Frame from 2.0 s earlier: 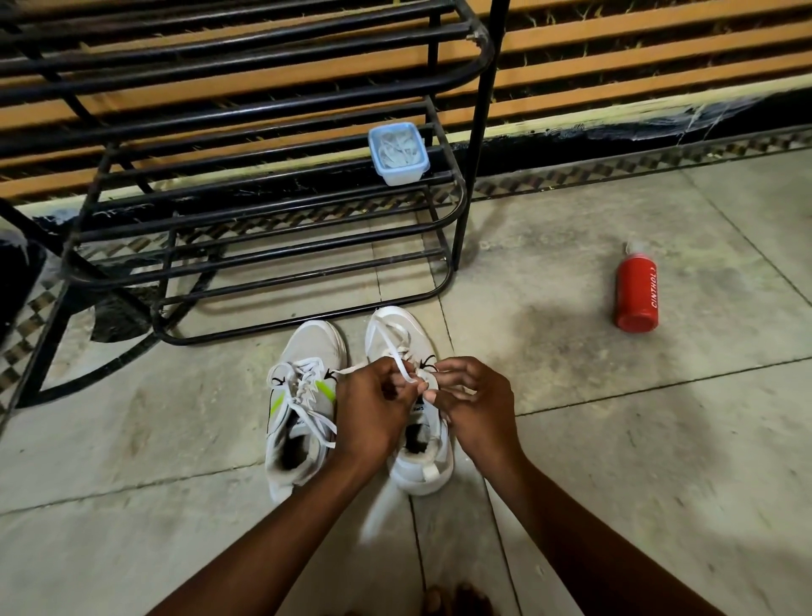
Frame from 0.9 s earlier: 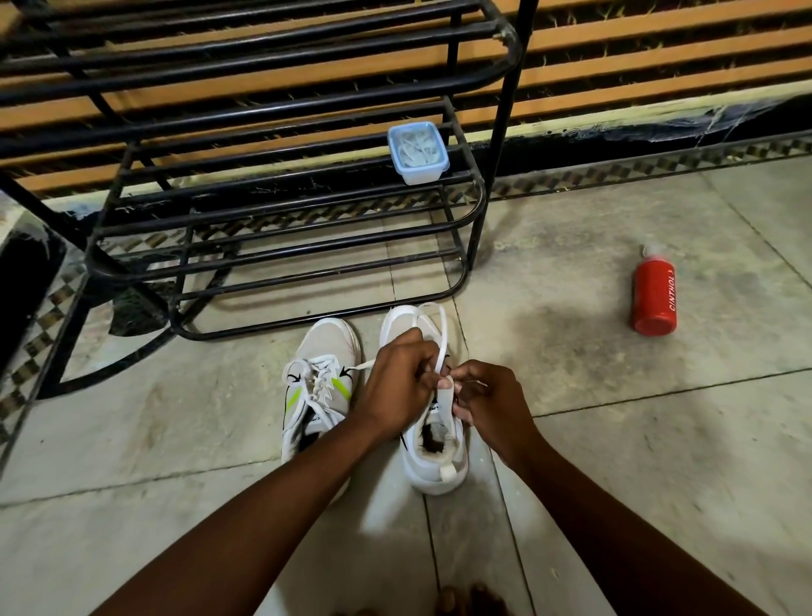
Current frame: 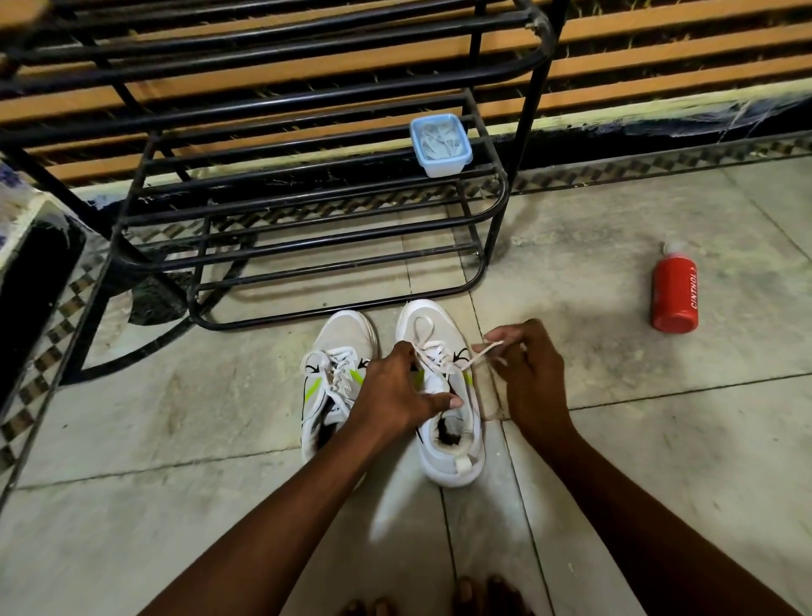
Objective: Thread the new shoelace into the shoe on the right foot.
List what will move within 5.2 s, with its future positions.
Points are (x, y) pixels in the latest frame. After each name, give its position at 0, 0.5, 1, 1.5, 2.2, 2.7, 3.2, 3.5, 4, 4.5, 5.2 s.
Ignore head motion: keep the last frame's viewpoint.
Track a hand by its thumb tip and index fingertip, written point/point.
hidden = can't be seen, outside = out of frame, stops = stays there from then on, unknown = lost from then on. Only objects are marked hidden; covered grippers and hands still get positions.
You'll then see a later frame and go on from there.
white shoelace: (443, 359) (439, 363) (444, 364) (439, 362) (436, 365) (436, 359) (444, 344) (435, 319) (450, 315) stops
left hand: (465, 400)/(420, 359) (464, 399)/(424, 359) (458, 397)/(419, 355) (452, 394)/(419, 385) (417, 369)/(405, 369) (408, 302)/(410, 303) (409, 290)/(414, 278) (419, 251)/(430, 280) (422, 151)/(443, 164) (413, 145)/(413, 140) (418, 137)/(418, 135)
right hand: (511, 337)/(502, 343) (495, 362)/(482, 364) (491, 385)/(502, 390) (485, 351)/(482, 362) (478, 354)/(481, 374) (470, 307)/(476, 340) (509, 263)/(475, 273) (519, 228)/(509, 215) (510, 155)/(504, 143) (467, 147)/(492, 108) (455, 154)/(506, 110)

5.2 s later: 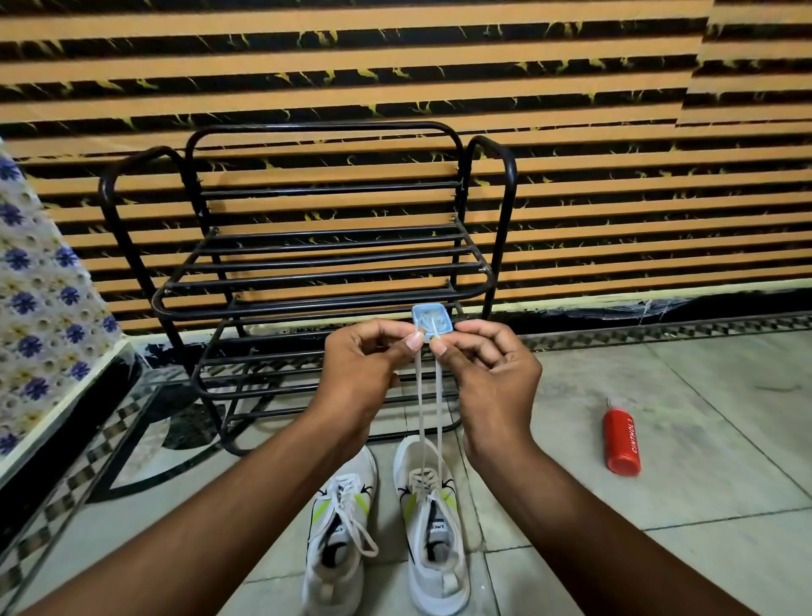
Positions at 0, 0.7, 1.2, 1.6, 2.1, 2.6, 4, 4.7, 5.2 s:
white shoelace: (430, 425) (431, 427) (431, 428) (433, 447) (432, 483) (428, 483) (408, 481) (435, 463) (433, 468)
left hand: (419, 335)/(419, 335) (421, 341)/(423, 339) (422, 341)/(424, 341) (403, 352)/(411, 357) (410, 503)/(416, 492) (409, 502)/(413, 502) (394, 467)/(397, 468) (430, 454)/(424, 463) (431, 477)/(430, 480)
right hand: (436, 345)/(459, 327) (434, 349)/(457, 333) (436, 350)/(459, 334) (468, 354)/(475, 346) (463, 466)/(447, 453) (450, 477)/(462, 492) (424, 496)/(424, 488) (460, 436)/(453, 441) (440, 463)/(437, 461)

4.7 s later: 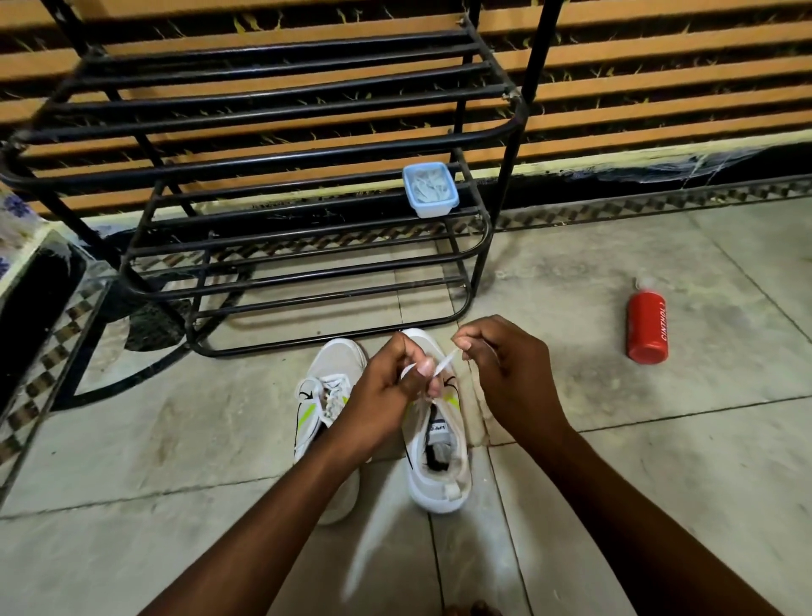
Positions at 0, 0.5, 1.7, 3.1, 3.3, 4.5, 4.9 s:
white shoelace: (435, 372) (434, 376) (425, 379) (426, 401) stops
left hand: (430, 361)/(422, 371) (431, 385)/(429, 392) (403, 359)/(409, 361) (329, 415)/(331, 420) (326, 420)/(330, 417) (330, 397)/(334, 405) (388, 376)/(391, 398)
right hand: (468, 339)/(459, 345) (442, 370)/(438, 367) (448, 364)/(449, 372) (524, 423)/(508, 414) (520, 422)/(510, 414) (513, 418)/(507, 423) (480, 400)/(482, 417)

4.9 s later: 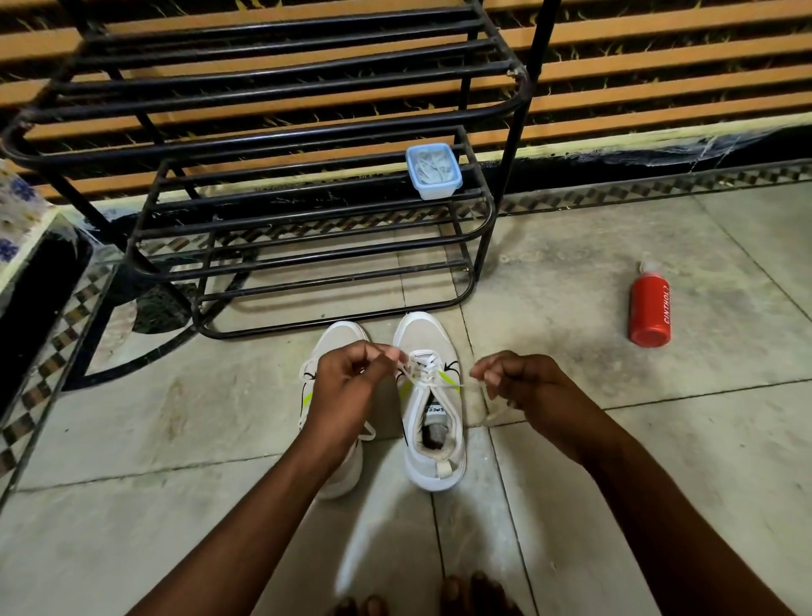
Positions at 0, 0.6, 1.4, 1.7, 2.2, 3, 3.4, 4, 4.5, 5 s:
white shoelace: (428, 375) (437, 361) (433, 361) (431, 367) (425, 361) (430, 353) (429, 358) (427, 361) (427, 380) (427, 383)
left hand: (391, 354)/(393, 376) (425, 360)/(431, 351) (434, 359)/(432, 357) (394, 343)/(401, 346) (422, 336)/(425, 340) (431, 359)/(426, 359) (406, 352)/(412, 347) (390, 368)/(400, 359) (360, 424)/(370, 400) (348, 411)/(348, 394)
right hand: (481, 378)/(483, 394) (453, 359)/(446, 347) (452, 347)/(452, 356) (472, 348)/(477, 353) (435, 351)/(426, 350) (445, 350)/(432, 338) (449, 346)/(443, 344) (467, 357)/(468, 339) (500, 388)/(495, 378) (503, 391)/(508, 391)

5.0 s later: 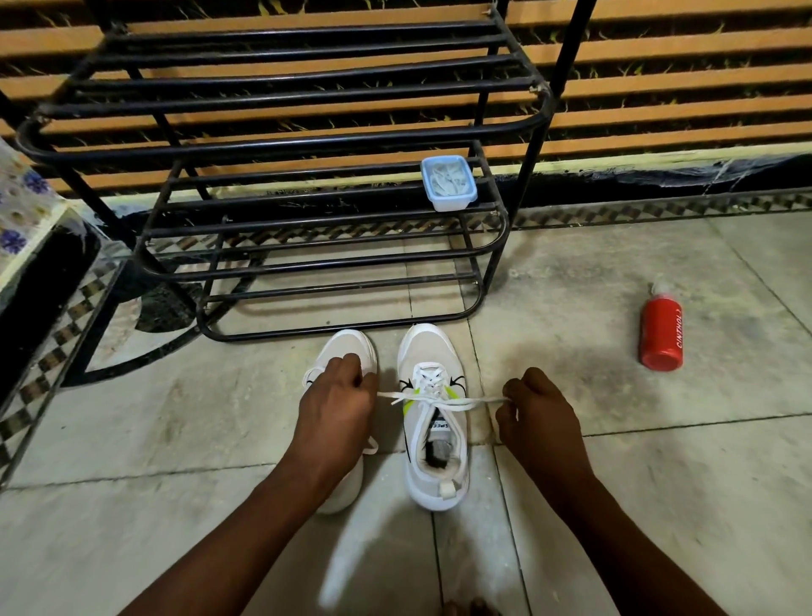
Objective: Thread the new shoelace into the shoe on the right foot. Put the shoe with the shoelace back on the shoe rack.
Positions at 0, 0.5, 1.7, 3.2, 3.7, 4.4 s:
white sneaker with lime accents: (434, 417) (434, 417) (434, 417) (432, 418) (452, 358) (377, 43)
white sneaker with lime accents: (339, 417) (339, 417) (339, 417) (318, 435) (241, 378) (179, 63)
white shoelace: (433, 399) (433, 398) (433, 398) (427, 371) (440, 206) outside
left hand: (350, 423)/(352, 406) (342, 417)/(350, 401) (334, 410)/(344, 400) (299, 470)/(331, 445) (202, 384)/(204, 373) (119, 51)/outside
right hand: (511, 410)/(515, 410) (523, 427)/(519, 417) (521, 447)/(519, 432) (451, 473)/(451, 445) (466, 426)/(500, 350) (363, 64)/(394, 14)

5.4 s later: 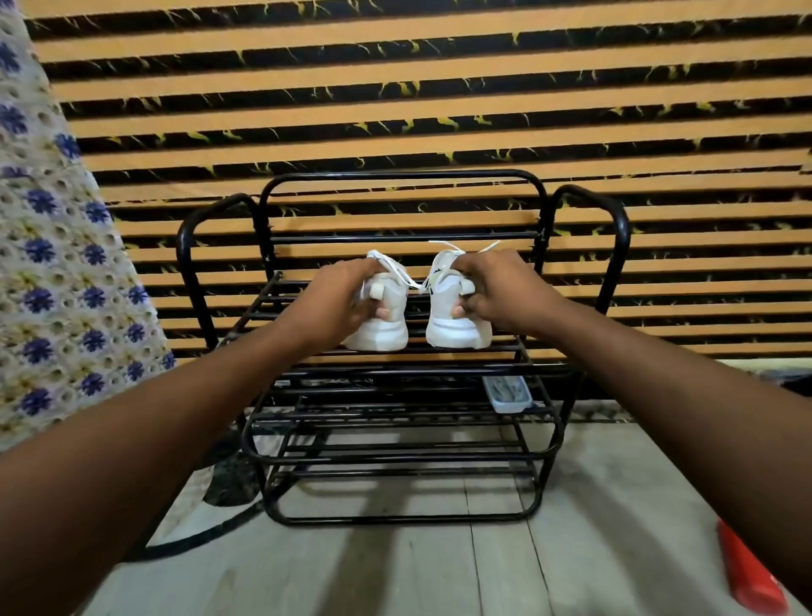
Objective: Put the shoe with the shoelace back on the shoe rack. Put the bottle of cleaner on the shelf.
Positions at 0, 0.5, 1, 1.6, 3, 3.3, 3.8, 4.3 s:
white shoelace: (448, 259) (466, 261) stops
red pump bottle of cleaner: (749, 568) (749, 568) (749, 568) (749, 568) outside outside outside outside
left hand: (383, 308)/(388, 283) (484, 301)/(474, 280) (719, 354)/(713, 333) (721, 519)/(710, 499) outside outside outside outside
right hand: (458, 310)/(449, 283) (544, 301)/(543, 278) (795, 359)/(800, 346) (767, 516)/(765, 506) outside outside outside unknown

